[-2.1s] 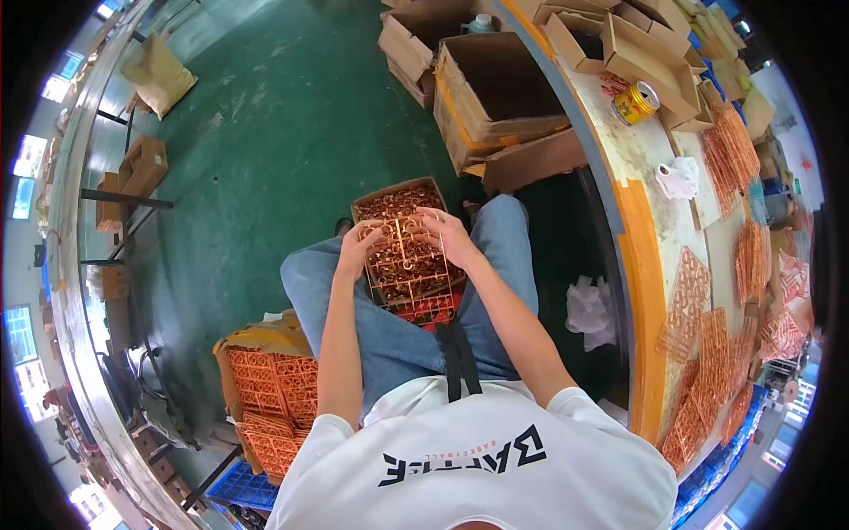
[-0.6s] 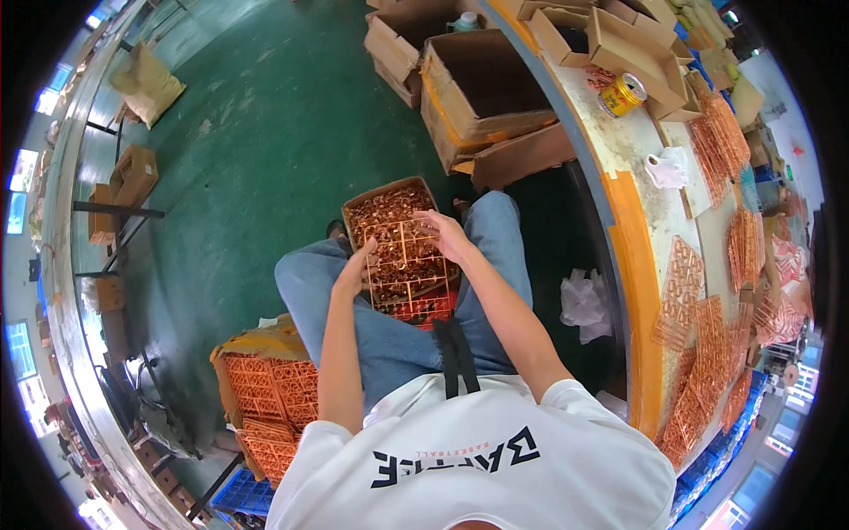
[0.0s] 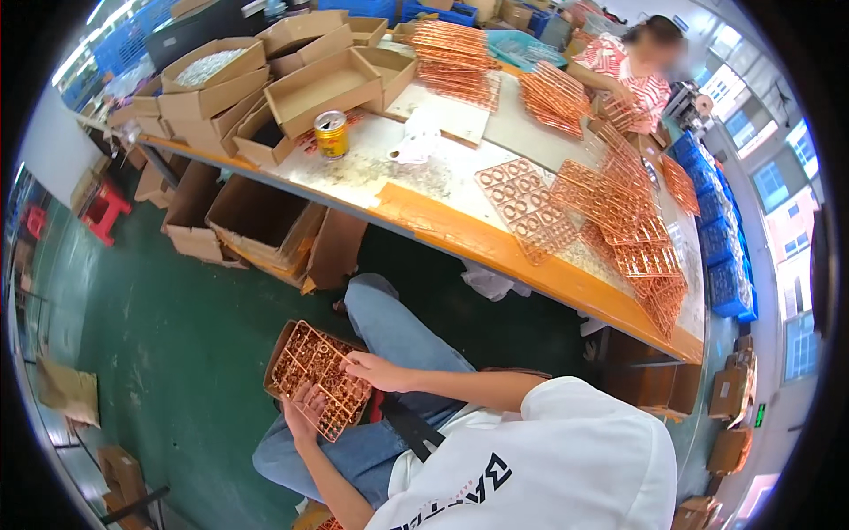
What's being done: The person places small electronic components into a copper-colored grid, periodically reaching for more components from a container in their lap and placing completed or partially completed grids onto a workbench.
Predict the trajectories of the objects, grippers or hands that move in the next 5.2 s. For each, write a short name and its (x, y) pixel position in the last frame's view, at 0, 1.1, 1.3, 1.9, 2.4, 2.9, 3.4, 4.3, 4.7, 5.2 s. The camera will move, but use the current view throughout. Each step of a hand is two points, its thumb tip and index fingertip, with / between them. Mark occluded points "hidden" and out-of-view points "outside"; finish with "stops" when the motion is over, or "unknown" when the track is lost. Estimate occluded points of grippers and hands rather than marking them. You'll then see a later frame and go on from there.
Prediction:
copper-colored plastic ring grid: (320, 379) (555, 87) (563, 88) (563, 88) hidden hidden hidden hidden hidden hidden
copper-colored plastic ring grid: (600, 196) (600, 196) (600, 196) (603, 155) (281, 362) (271, 368) (277, 369) (289, 378) (288, 384) (295, 373)
left hand: (284, 393)/(303, 386) (322, 416)/(327, 417) (320, 406)/(325, 407) (303, 356)/(308, 352) (311, 406)/(302, 396) (292, 394)/(283, 398) (296, 400)/(292, 400) (300, 398)/(290, 398) (299, 403)/(287, 405) (303, 393)/(294, 392)
right hand: (347, 370)/(344, 371) (576, 97)/(579, 103) (591, 171)/(600, 152) (636, 146)/(631, 150) (320, 347)/(311, 347) (301, 374)/(311, 365) (316, 372)/(317, 362) (315, 377)/(312, 372) (307, 379)/(311, 375) (320, 373)/(311, 361)

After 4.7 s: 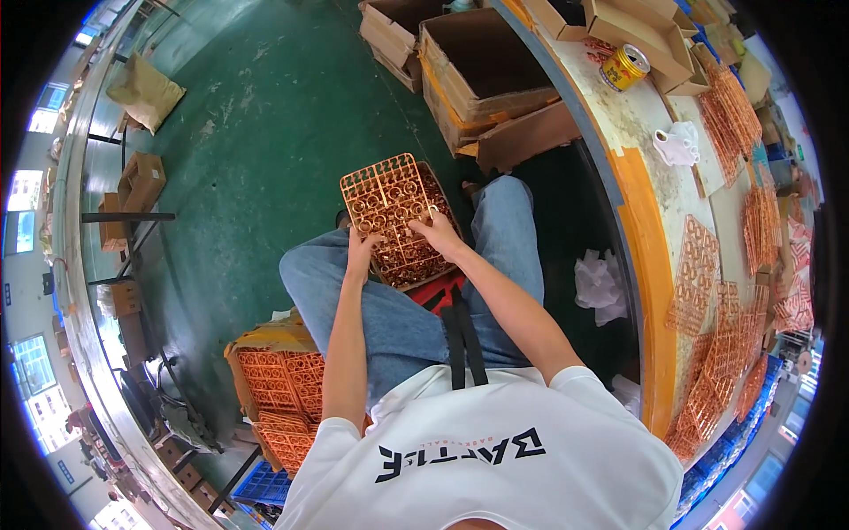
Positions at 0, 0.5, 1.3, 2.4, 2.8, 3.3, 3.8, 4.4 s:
copper-colored plastic ring grid: (391, 212) (405, 208) (404, 222) (411, 228) (408, 243) (413, 245) (431, 233) (799, 248)
left hand: (381, 234)/(368, 227) (392, 229)/(384, 222) (388, 234)/(384, 228) (390, 231)/(389, 223) (382, 226)/(384, 220) (398, 229)/(393, 224) (403, 224)/(408, 225) (568, 199)/(581, 212)
right hand: (411, 223)/(416, 222) (423, 228)/(424, 211) (418, 222)/(421, 217) (426, 226)/(428, 215) (427, 208)/(421, 208) (425, 215)/(426, 221) (435, 218)/(432, 207) (755, 253)/(744, 237)

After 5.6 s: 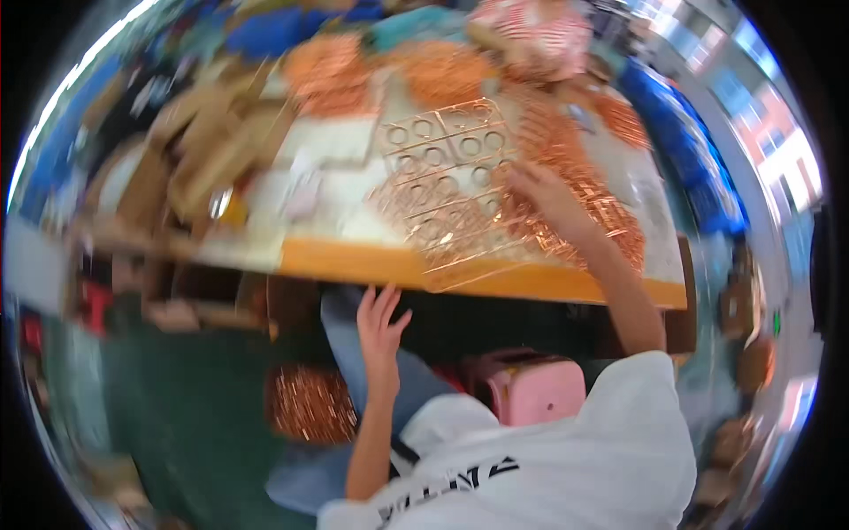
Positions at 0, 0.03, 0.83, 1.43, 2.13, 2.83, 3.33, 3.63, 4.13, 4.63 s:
copper-colored plastic ring grid: (448, 189) (422, 220) (280, 426) (293, 414) (284, 418) (296, 417) (298, 418) (297, 416) (302, 415) (313, 419)
left hand: (384, 319)/(377, 298) (383, 321)/(371, 297) (292, 431)/(286, 436) (304, 429)/(298, 428) (283, 434)/(286, 430) (288, 429)/(289, 430) (288, 424)/(289, 426) (295, 425)/(293, 421) (285, 433)/(284, 424) (294, 427)/(294, 426)
right hand: (505, 182)/(504, 195) (475, 204)/(472, 217) (289, 418)/(290, 416) (306, 414)/(304, 408) (297, 409)/(295, 406) (309, 401)/(306, 403) (302, 404)/(299, 402) (297, 403)/(295, 398) (302, 396)/(298, 397) (305, 390)/(299, 384)

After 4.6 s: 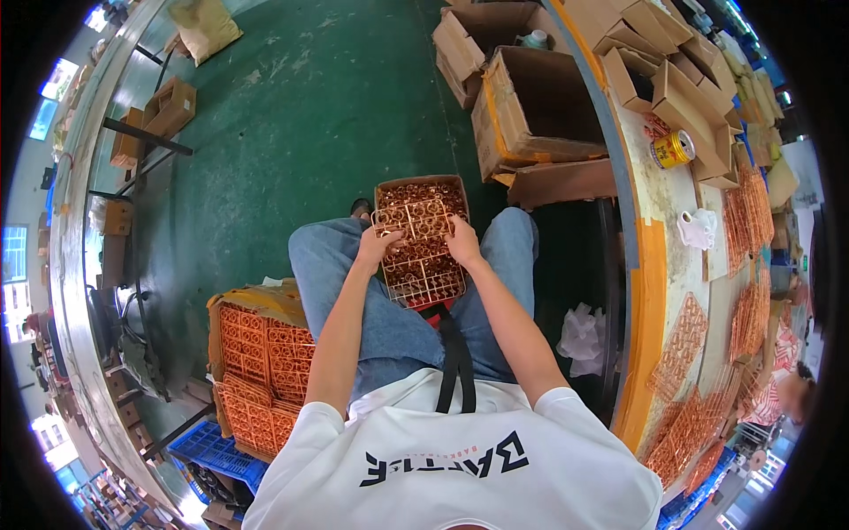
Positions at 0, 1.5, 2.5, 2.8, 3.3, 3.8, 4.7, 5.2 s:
copper-colored plastic ring grid: (418, 252) (424, 264) (426, 277) (425, 277) (424, 277) (390, 244) (748, 290) (748, 290)
left hand: (399, 231)/(396, 229) (402, 238)/(403, 237) (407, 231)/(398, 230) (417, 228)/(400, 224) (406, 235)/(404, 228) (382, 197)/(394, 194) (485, 271)/(484, 264) (605, 329)/(611, 329)
right hand: (448, 231)/(449, 221) (440, 232)/(440, 229) (436, 222)/(434, 224) (439, 226)/(433, 226) (440, 224)/(432, 220) (453, 249)/(450, 262) (745, 381)/(751, 390) (691, 452)/(694, 463)

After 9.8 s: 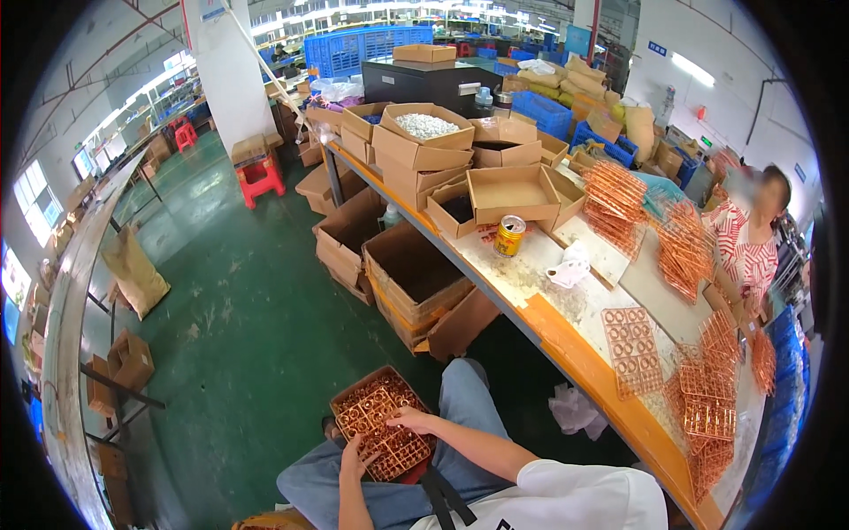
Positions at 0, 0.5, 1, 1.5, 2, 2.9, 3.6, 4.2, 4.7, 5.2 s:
copper-colored plastic ring grid: (381, 433) (382, 440) (388, 442) (388, 439) (391, 444) (395, 447) (593, 232) hidden hidden hidden
copper-colored plastic ring grid: (633, 350) (633, 350) (633, 350) (633, 350) (633, 350) (633, 350) (633, 350) (637, 346) (649, 330) (380, 409)
left hand: (359, 436)/(364, 435) (361, 437)/(358, 433) (368, 436)/(364, 431) (354, 434)/(350, 430) (355, 428)/(352, 424) (360, 424)/(359, 423) (410, 297)/(414, 288) (425, 367)/(424, 368) (586, 373)/(579, 355) (372, 444)/(365, 436)
right hand: (388, 422)/(384, 421) (386, 422)/(381, 415) (385, 417)/(388, 420) (385, 425)/(383, 424) (381, 412)/(378, 413) (386, 414)/(385, 411) (631, 220)/(622, 230) (648, 339)/(663, 337) (654, 338)/(653, 340) (413, 433)/(410, 423)

